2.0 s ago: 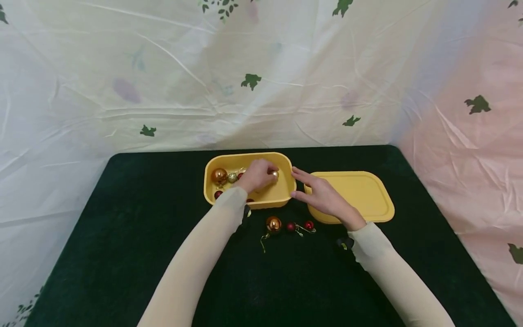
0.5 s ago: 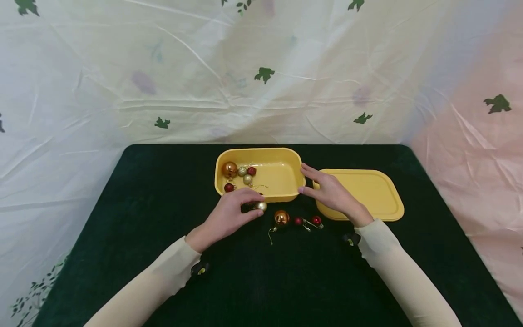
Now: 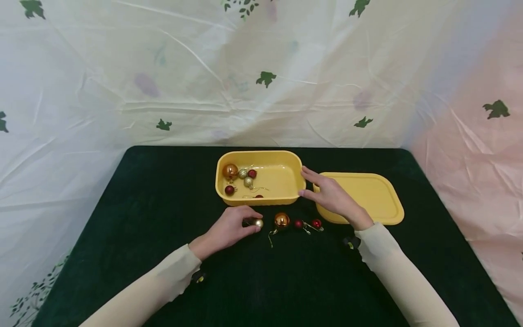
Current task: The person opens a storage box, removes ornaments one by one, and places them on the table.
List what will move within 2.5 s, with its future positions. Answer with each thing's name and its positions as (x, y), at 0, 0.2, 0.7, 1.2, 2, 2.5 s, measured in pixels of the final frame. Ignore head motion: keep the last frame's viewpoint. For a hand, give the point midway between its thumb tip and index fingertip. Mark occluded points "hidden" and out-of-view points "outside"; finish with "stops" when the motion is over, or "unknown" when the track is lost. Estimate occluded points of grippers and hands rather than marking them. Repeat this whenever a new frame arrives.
left hand: (263, 223) (263, 224) (261, 223) (238, 188) (249, 176) (254, 178)

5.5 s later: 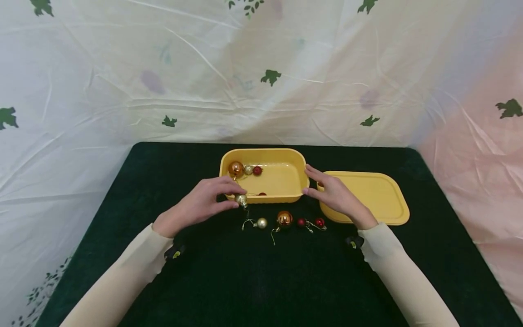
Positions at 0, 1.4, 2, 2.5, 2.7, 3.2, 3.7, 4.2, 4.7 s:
small pale gold ball ornament: (241, 200) (240, 224) stops
left hand: (243, 199) (243, 224) (226, 203) (221, 175) (222, 178) stops
right hand: (305, 179) (305, 180) (304, 179) (305, 179) (301, 172) (269, 166) (239, 174) (232, 181) (230, 189)

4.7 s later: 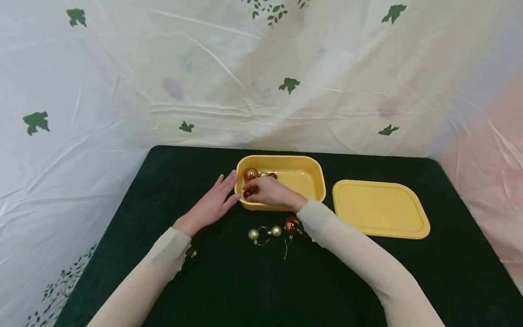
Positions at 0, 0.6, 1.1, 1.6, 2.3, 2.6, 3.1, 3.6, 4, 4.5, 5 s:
small dark red ball ornament: (248, 193) (253, 191) (270, 181) (290, 187) (317, 200) (327, 207) (340, 228) (343, 240) (340, 245) stops
left hand: (240, 185) (240, 185) (240, 184) (241, 184) (241, 182) (242, 173) (244, 170) stops
right hand: (245, 194) (250, 190) (268, 180) (291, 185) (318, 198) (329, 207) (341, 225) (343, 239) (339, 244) (337, 246) (342, 236)

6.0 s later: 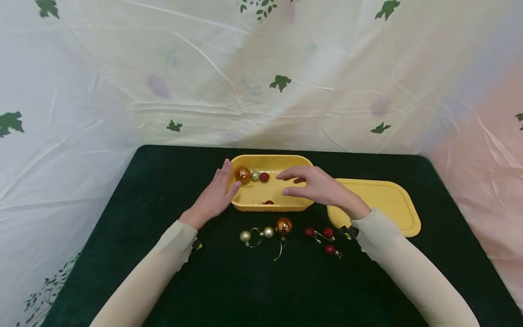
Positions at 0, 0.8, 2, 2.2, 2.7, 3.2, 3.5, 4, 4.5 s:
small shiny red ball ornament: (269, 203) (269, 203) (268, 203) (267, 203) (270, 198) (277, 197) (282, 199) (293, 209) (306, 225)
right hand: (281, 185) (268, 194) (266, 204) (267, 204) (268, 197) (277, 195) (282, 197) (293, 206) (306, 223)

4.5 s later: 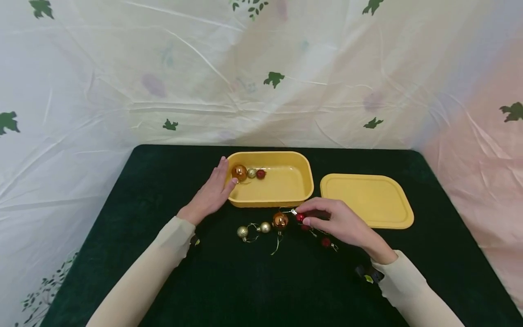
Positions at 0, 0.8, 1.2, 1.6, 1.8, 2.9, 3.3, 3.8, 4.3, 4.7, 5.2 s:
small shiny red ball ornament: (301, 217) (308, 240) (308, 243) (307, 244) (307, 244) (302, 244) stops
right hand: (300, 216) (308, 240) (307, 244) (307, 245) (307, 246) (308, 243) (304, 211) (279, 176) (265, 171) (260, 171) (259, 175)

